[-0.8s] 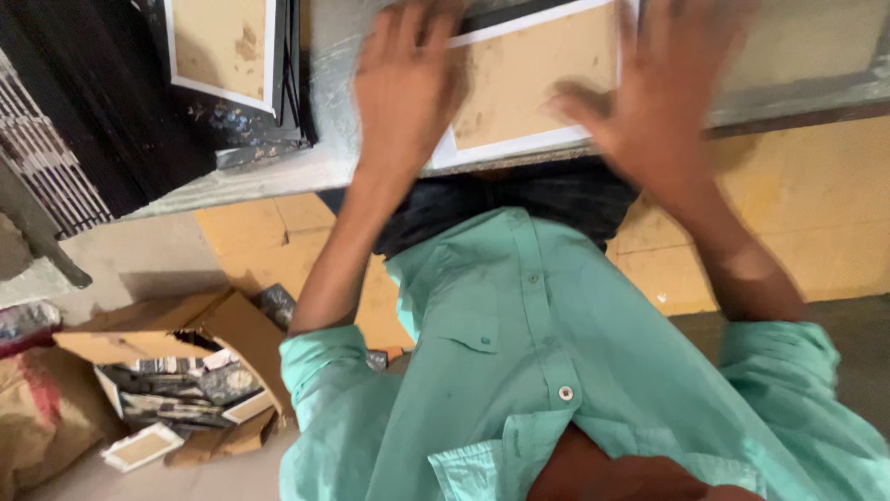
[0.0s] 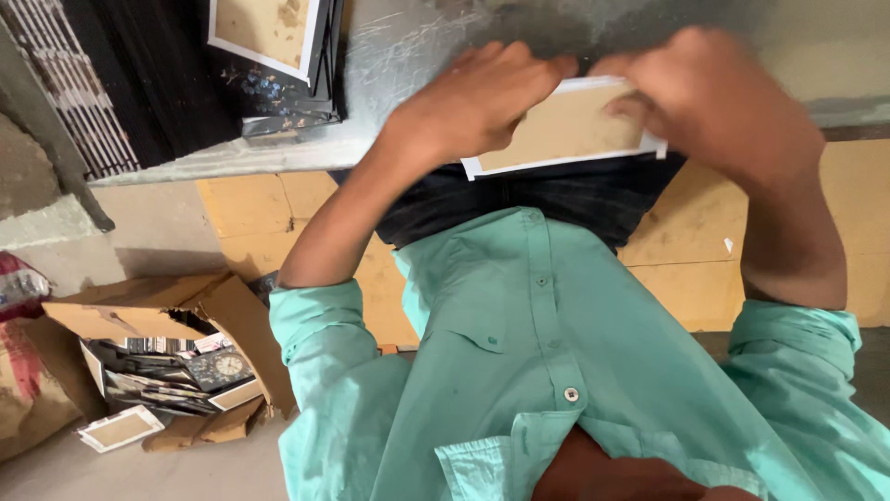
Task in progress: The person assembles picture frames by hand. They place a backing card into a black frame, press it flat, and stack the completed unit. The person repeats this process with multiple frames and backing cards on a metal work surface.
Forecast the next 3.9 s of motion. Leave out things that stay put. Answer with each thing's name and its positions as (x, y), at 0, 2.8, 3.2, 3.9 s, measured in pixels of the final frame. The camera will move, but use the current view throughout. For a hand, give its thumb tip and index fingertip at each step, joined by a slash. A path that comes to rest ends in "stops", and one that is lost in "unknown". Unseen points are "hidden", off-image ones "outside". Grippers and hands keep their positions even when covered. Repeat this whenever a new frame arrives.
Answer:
tan board with black clock-print cover: (567, 125) (596, 61) (596, 54) (566, 76)
right hand: (618, 111)/(606, 80) (644, 44)/outside (645, 41)/outside outside

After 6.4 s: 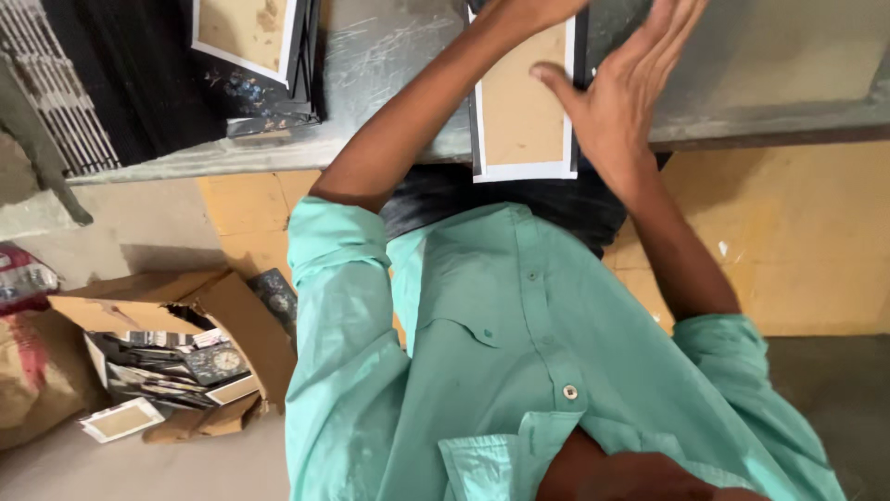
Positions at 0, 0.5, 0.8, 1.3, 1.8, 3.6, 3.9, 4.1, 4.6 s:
tan board with black clock-print cover: (526, 86) (567, 80) (599, 75) (577, 64) (569, 82) (535, 106) (526, 112) (516, 106) (493, 133)
right hand: (536, 94)/outside (598, 93)/(757, 16) (641, 49)/(656, 19) outside/(683, 14) (655, 1)/outside (540, 109)/(544, 51) (529, 102)/(548, 55) (540, 102)/(625, 3) (493, 174)/(585, 40)

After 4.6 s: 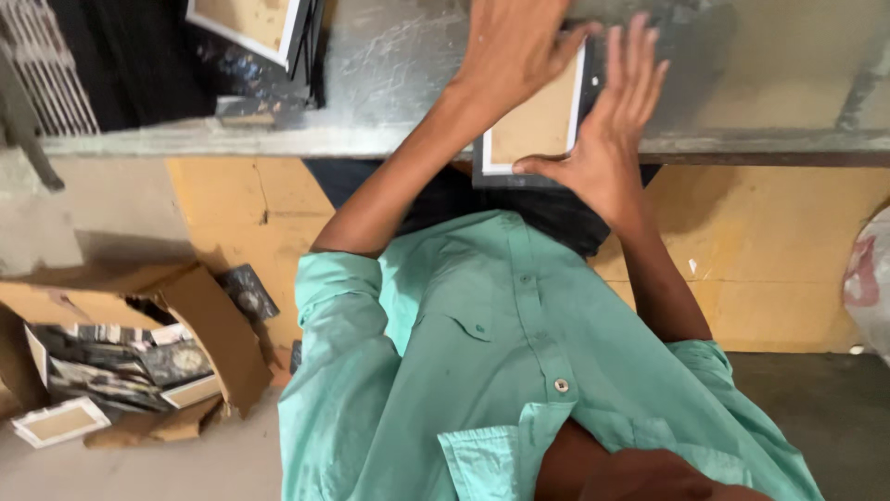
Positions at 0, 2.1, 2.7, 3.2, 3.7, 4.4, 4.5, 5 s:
tan board with black clock-print cover: (535, 111) outside stops
tan board with black clock-print cover: hidden hidden hidden hidden outside (566, 86) (566, 63) (560, 51)

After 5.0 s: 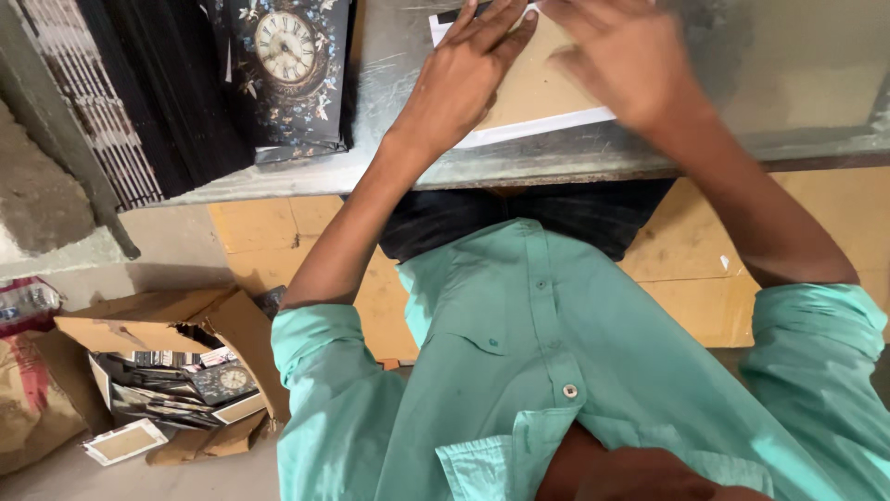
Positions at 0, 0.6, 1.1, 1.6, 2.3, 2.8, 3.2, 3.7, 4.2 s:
tan board with black clock-print cover: (540, 72) (503, 67) (507, 67) (531, 129) (548, 79) (517, 78) (515, 80) (561, 89) (541, 99)
left hand: (486, 66)/(528, 10) (474, 118)/(446, 36) (458, 17)/(436, 43) (469, 142)/(518, 54) (492, 87)/(518, 47) (464, 115)/(463, 56) (464, 60)/(445, 35) (518, 76)/(536, 73) outside/(529, 19)
right hand: (571, 51)/(569, 15) (518, 93)/(551, 8) (479, 127)/(577, 12) (612, 116)/(615, 88) (531, 105)/(560, 19) (508, 126)/(539, 36) (494, 140)/(556, 38) (618, 34)/(622, 10) (619, 3)/(604, 29)

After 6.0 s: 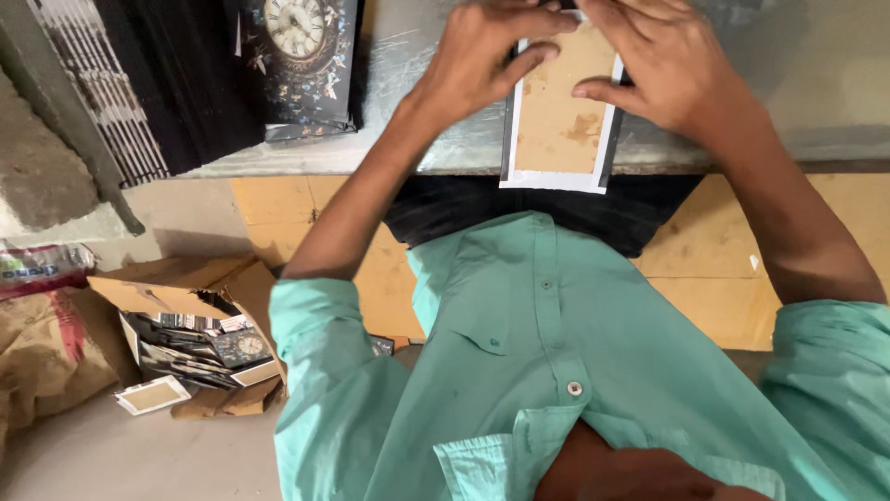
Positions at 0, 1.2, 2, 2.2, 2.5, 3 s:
tan board with black clock-print cover: (562, 100) (521, 117) (600, 85) (573, 120) (566, 117) (555, 118)
right hand: (577, 88)/(594, 3) (508, 166)/(645, 51) (670, 49)/(676, 32) (693, 30)/(638, 54) (685, 31)/(644, 64) (637, 42)/(629, 51)

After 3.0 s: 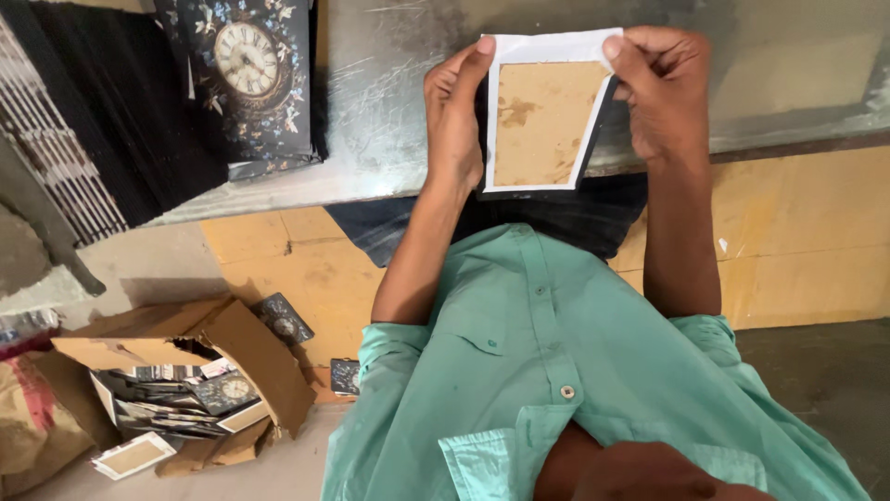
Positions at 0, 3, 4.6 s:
tan board with black clock-print cover: (542, 117) (541, 79) (250, 68)
left hand: (488, 48)/(516, 61) (584, 126)/(564, 16) unknown
right hand: (613, 41)/(606, 50) (574, 132)/(674, 44) (653, 80)/(693, 46)

